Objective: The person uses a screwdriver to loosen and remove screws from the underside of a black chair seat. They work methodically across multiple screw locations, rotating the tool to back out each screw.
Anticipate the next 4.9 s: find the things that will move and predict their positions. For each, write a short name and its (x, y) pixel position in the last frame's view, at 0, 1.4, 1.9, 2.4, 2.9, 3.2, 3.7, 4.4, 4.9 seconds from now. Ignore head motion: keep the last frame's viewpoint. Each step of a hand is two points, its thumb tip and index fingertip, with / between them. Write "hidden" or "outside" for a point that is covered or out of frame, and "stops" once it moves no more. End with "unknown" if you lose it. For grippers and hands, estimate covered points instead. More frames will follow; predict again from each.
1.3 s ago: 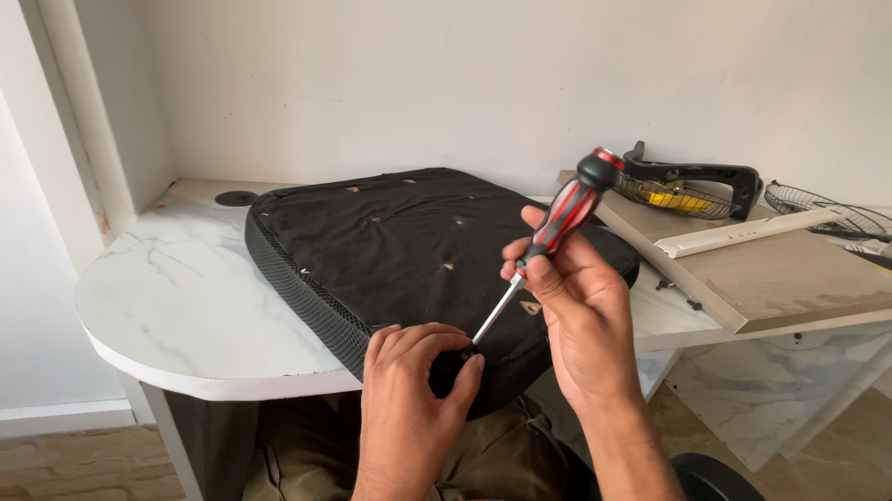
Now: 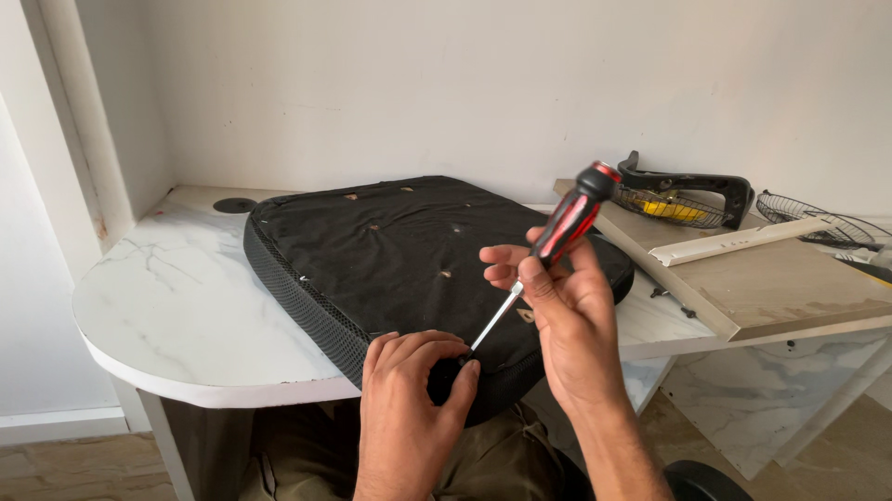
red and black screwdriver: (549, 248) (534, 244) (529, 239) (535, 238) (544, 237) (540, 233) (534, 232) (536, 234) (541, 234)
right hand: (530, 265)/(526, 239) (508, 271)/(511, 230) (524, 269)/(515, 232) (518, 275)/(527, 229) (517, 269)/(527, 225) (520, 269)/(526, 225) (506, 270)/(518, 228) stops

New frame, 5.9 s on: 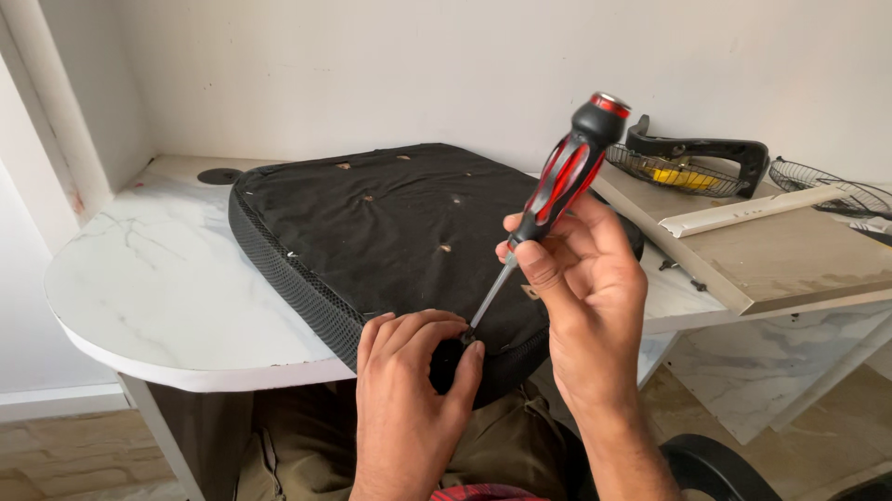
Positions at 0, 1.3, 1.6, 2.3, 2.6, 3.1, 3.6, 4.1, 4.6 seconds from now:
right hand: (523, 245)/(548, 187) (519, 249)/(527, 200) (512, 249)/(526, 194) (511, 244)/(524, 199) (521, 240)/(524, 198) (515, 239)/(521, 191) (528, 237)/(525, 187) (511, 245)/(515, 203) (512, 237)/(520, 190)

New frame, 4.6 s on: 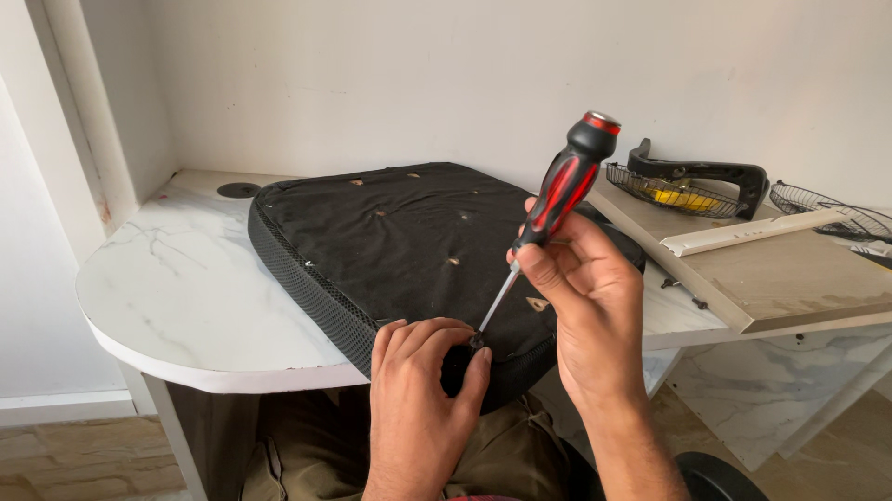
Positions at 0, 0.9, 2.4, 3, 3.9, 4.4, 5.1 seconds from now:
red and black screwdriver: (549, 213) (556, 209) (641, 239) (653, 255) (644, 199) (631, 200) (641, 215)
small black screw: (477, 340) hidden hidden hidden (549, 286) stops
left hand: (483, 350)/(469, 339) (488, 354)/(472, 339) (483, 321)/(470, 310) (545, 299)/(537, 283) (544, 299)/(545, 271) (541, 298)/(549, 285) (546, 300)/(546, 290)
right hand: (521, 245)/(528, 201) (535, 247)/(547, 197) (628, 234)/(648, 223) (637, 245)/(657, 238) (622, 198)/(640, 181) (608, 199)/(622, 181) (608, 218)/(633, 195)

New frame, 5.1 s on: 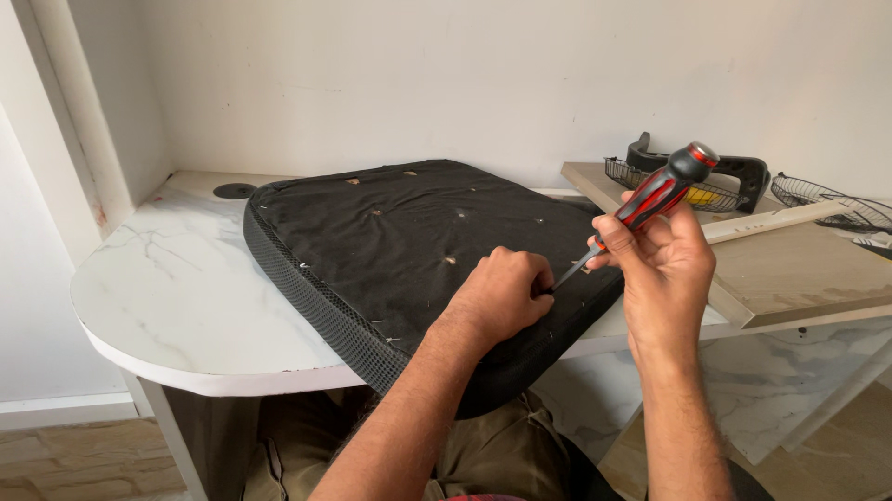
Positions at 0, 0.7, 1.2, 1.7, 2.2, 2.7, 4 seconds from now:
red and black screwdriver: (637, 213) (630, 212) (619, 204) (587, 200) (591, 212) (591, 220) (621, 213)
small black screw: (548, 291) (543, 288) (534, 284) (532, 292) (530, 299) (524, 289) (532, 291)
left hand: (543, 300)/(543, 289) (537, 299)/(539, 282) (530, 301)/(533, 285) (535, 316)/(526, 300) (529, 317)/(528, 298) (538, 311)/(529, 298) (525, 306)/(534, 281)
right hand: (604, 217)/(628, 194) (615, 223)/(614, 189) (601, 214)/(605, 191) (572, 216)/(572, 199) (574, 215)/(581, 198) (575, 220)/(575, 201) (599, 210)/(622, 193)

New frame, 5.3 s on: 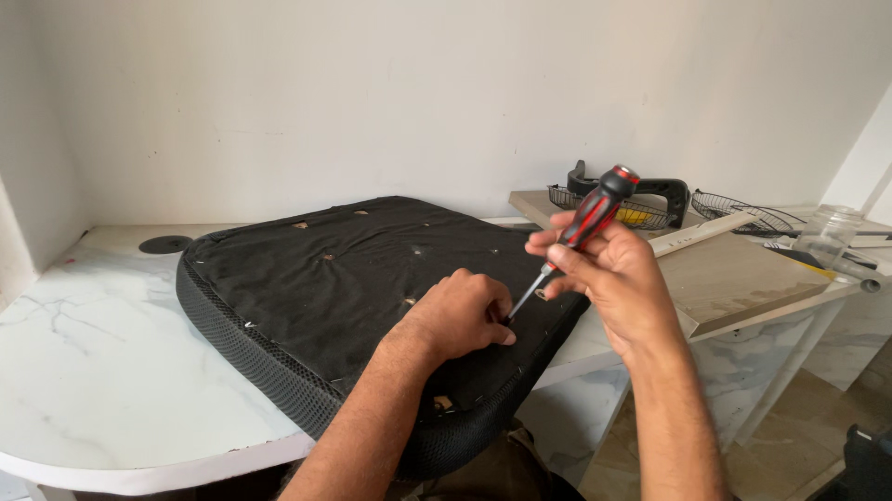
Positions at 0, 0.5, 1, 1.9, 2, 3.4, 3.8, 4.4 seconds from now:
red and black screwdriver: (574, 238) (562, 222) (566, 231) (578, 235) (573, 233) (570, 230) (563, 229) (571, 234)
right hand: (556, 248)/(556, 222) (553, 242)/(544, 213) (538, 243)/(544, 225) (553, 239)/(563, 216) (551, 246)/(544, 218) (539, 246)/(544, 215) (546, 251)/(536, 222) (551, 251)/(554, 221)

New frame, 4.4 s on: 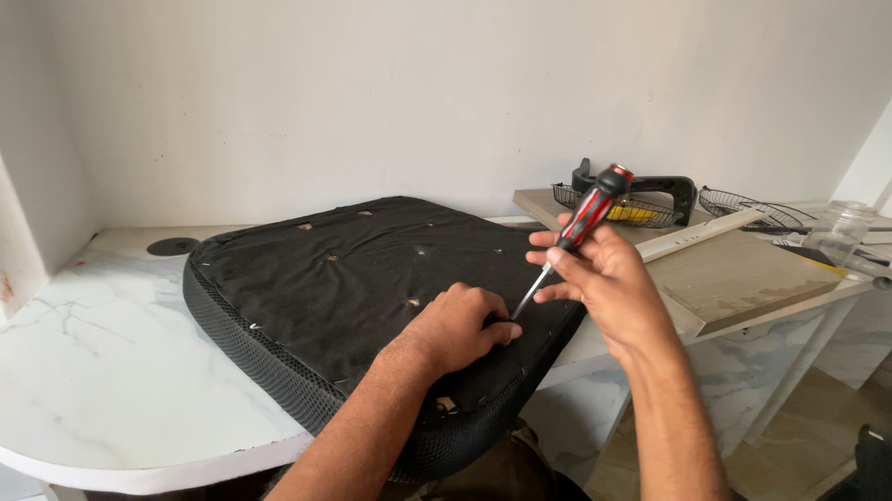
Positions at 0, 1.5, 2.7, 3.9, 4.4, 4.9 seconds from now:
right hand: (554, 253)/(557, 222) (537, 252)/(526, 226) (549, 244)/(558, 222) (549, 252)/(545, 225) (560, 251)/(577, 218) (546, 254)/(559, 227)

